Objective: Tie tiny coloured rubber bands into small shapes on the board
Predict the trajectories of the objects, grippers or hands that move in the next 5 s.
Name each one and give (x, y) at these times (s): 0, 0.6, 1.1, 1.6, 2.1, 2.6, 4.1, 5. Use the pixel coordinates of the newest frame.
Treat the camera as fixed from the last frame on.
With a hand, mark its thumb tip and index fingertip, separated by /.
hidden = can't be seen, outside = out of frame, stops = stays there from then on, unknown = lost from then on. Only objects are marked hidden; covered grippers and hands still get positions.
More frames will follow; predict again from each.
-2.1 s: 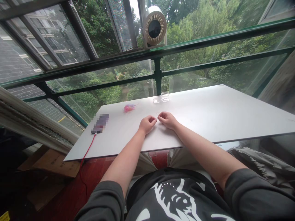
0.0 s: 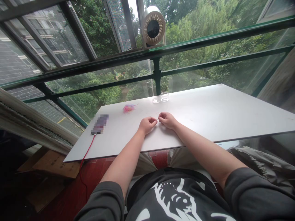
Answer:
tiny pale blue rubber band piece: (158, 120) (158, 119) (157, 120) (158, 119) (157, 119) (158, 119) (157, 119) (165, 111)
right hand: (159, 119)/(159, 120) (159, 118)/(158, 118) (158, 120)/(158, 121) (160, 116)/(160, 118) (159, 119)/(159, 120) (160, 117)/(160, 118) (159, 118)/(159, 119) (166, 111)/(165, 112)

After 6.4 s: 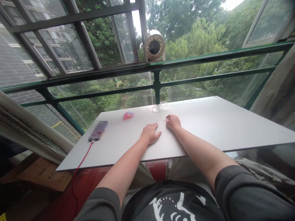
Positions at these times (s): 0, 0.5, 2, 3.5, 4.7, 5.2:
tiny pale blue rubber band piece: (165, 119) (166, 120) (169, 120) (163, 121) (162, 121) (161, 124)
tiny coloured rubber band: hidden hidden hidden hidden (132, 109) (148, 121)
left hand: (161, 133)/(159, 126) (163, 130)/(159, 123) (157, 131)/(155, 135) (136, 114)/(136, 113) (132, 109)/(132, 109) (148, 121)/(148, 121)
right hand: (168, 119)/(166, 119) (168, 120)/(166, 120) (172, 117)/(169, 116) (164, 123)/(165, 125) (164, 122)/(165, 124) (162, 124)/(162, 126)

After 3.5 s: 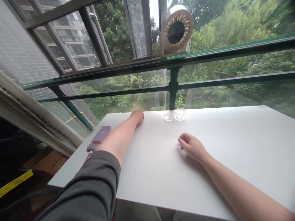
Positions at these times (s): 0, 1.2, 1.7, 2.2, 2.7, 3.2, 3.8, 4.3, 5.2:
tiny pale blue rubber band piece: (177, 137) (177, 137) (174, 141) (167, 148) (169, 146) stops
tiny coloured rubber band: hidden (139, 114) (158, 135) (166, 146) (168, 146) stops
left hand: (144, 119)/(144, 118) (140, 115)/(139, 114) (157, 135)/(157, 134) (168, 147)/(167, 146) stops
right hand: (179, 140)/(180, 143) (179, 140)/(180, 142) (175, 142)/(176, 144) (167, 151)/(169, 152) (169, 150)/(170, 151) (170, 149)/(170, 151) (170, 148)/(171, 151) (170, 148)/(171, 152) (171, 147)/(172, 149)

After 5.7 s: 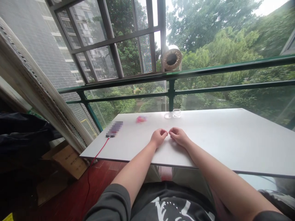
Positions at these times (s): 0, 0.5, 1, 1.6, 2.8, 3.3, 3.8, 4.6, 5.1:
tiny pale blue rubber band piece: (168, 133) (169, 132) (169, 132) (170, 132) (170, 133) (179, 129) (170, 133) (170, 131) (170, 134)
right hand: (169, 133)/(169, 134) (171, 133)/(170, 133) (171, 134)/(170, 135) (171, 132)/(171, 134) (170, 134)/(171, 135) (181, 126)/(181, 128) (170, 133)/(171, 134) (173, 132)/(173, 133) (170, 136)/(172, 135)

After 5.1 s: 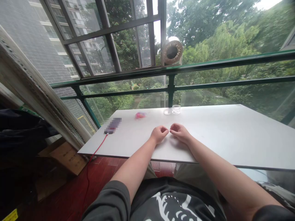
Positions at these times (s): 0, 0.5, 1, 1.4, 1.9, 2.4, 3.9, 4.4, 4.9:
tiny pale blue rubber band piece: (170, 130) (170, 131) (171, 133) (170, 132) (170, 130) (171, 131) (178, 123) (174, 124) (182, 120)
tiny coloured rubber band: (169, 131) (169, 131) (171, 133) (170, 133) (169, 129) (149, 124) (147, 124) (151, 123) (154, 121)
left hand: (168, 131)/(168, 132) (169, 132)/(169, 132) (170, 134)/(169, 134) (170, 133)/(169, 134) (168, 130)/(167, 132) (148, 125)/(148, 125) (146, 125)/(144, 124) (150, 123)/(150, 124) (153, 121)/(153, 122)
right hand: (169, 131)/(171, 131) (169, 131)/(171, 133) (171, 133)/(175, 133) (170, 133)/(175, 134) (171, 132)/(175, 133) (171, 131)/(174, 132) (180, 125)/(181, 124) (176, 124)/(176, 125) (184, 120)/(184, 122)

